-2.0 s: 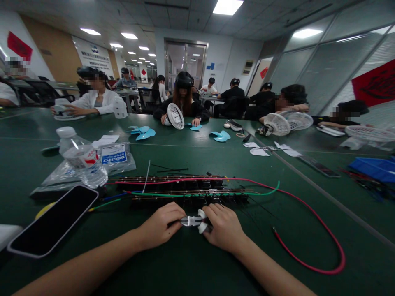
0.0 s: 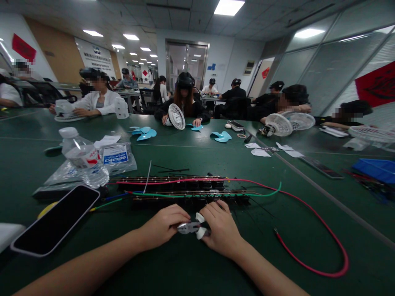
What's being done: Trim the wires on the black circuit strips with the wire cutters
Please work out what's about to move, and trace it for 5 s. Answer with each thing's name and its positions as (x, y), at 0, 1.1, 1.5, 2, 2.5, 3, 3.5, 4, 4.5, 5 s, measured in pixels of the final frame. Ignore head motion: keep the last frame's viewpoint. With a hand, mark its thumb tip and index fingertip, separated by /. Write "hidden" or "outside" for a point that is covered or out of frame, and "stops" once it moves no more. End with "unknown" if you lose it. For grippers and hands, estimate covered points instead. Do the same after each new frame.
wire cutters with grey and white handles: (194, 227) (197, 217) (196, 216) (196, 215) stops
left hand: (181, 224)/(192, 225) (182, 219)/(190, 217) (182, 218)/(189, 216) (183, 217)/(189, 215) (183, 216)/(189, 214) (184, 217)/(186, 220) stops
right hand: (201, 226)/(202, 219) (206, 222)/(206, 214) (205, 220)/(206, 214) (204, 219)/(206, 213) (204, 219)/(206, 209) (204, 218)/(206, 211) (205, 217)/(206, 211) (205, 218)/(205, 208) stops

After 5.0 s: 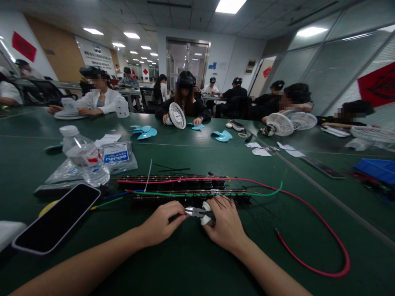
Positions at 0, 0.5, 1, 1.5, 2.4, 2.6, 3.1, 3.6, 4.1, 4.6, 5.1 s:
wire cutters with grey and white handles: (199, 213) (197, 216) (197, 216) (198, 214) (192, 205) stops
left hand: (185, 217)/(187, 219) (184, 218)/(192, 214) (183, 217)/(193, 213) (185, 218)/(189, 217) (182, 207)/(182, 214) stops
right hand: (207, 218)/(206, 207) (205, 222)/(204, 211) (205, 221)/(202, 205) (205, 220)/(203, 206) (199, 214)/(199, 200) (198, 215)/(199, 202) (197, 214)/(199, 205) (199, 217)/(200, 205) (203, 219)/(202, 209) stops

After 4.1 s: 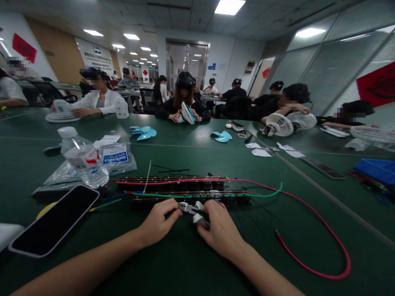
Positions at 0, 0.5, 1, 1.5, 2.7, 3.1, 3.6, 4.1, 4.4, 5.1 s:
wire cutters with grey and white handles: (193, 210) (192, 209) (192, 209) (192, 208) (194, 211) (193, 210) (195, 216) stops
left hand: (181, 210)/(181, 216) (181, 210)/(182, 216) (181, 210)/(181, 217) (181, 210)/(182, 216) (183, 211)/(183, 217) (183, 212)/(183, 217) (183, 213)/(186, 218) stops
right hand: (202, 221)/(202, 211) (203, 221)/(203, 212) (203, 221)/(203, 212) (202, 221)/(201, 200) (204, 218)/(204, 211) (203, 220)/(203, 211) (203, 225)/(203, 218) (205, 227)/(203, 219) (204, 224)/(202, 216) (202, 225)/(203, 215)

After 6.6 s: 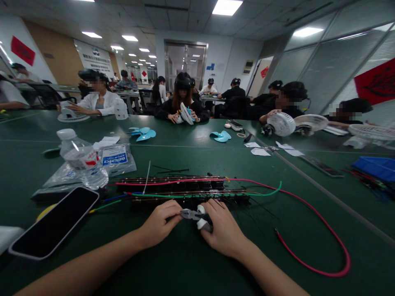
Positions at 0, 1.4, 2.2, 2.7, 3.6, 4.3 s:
right hand: (203, 225)/(199, 211) (205, 226)/(203, 219) (204, 223)/(202, 213) (206, 221)/(205, 213) (205, 225)/(200, 212) (204, 224)/(201, 214)

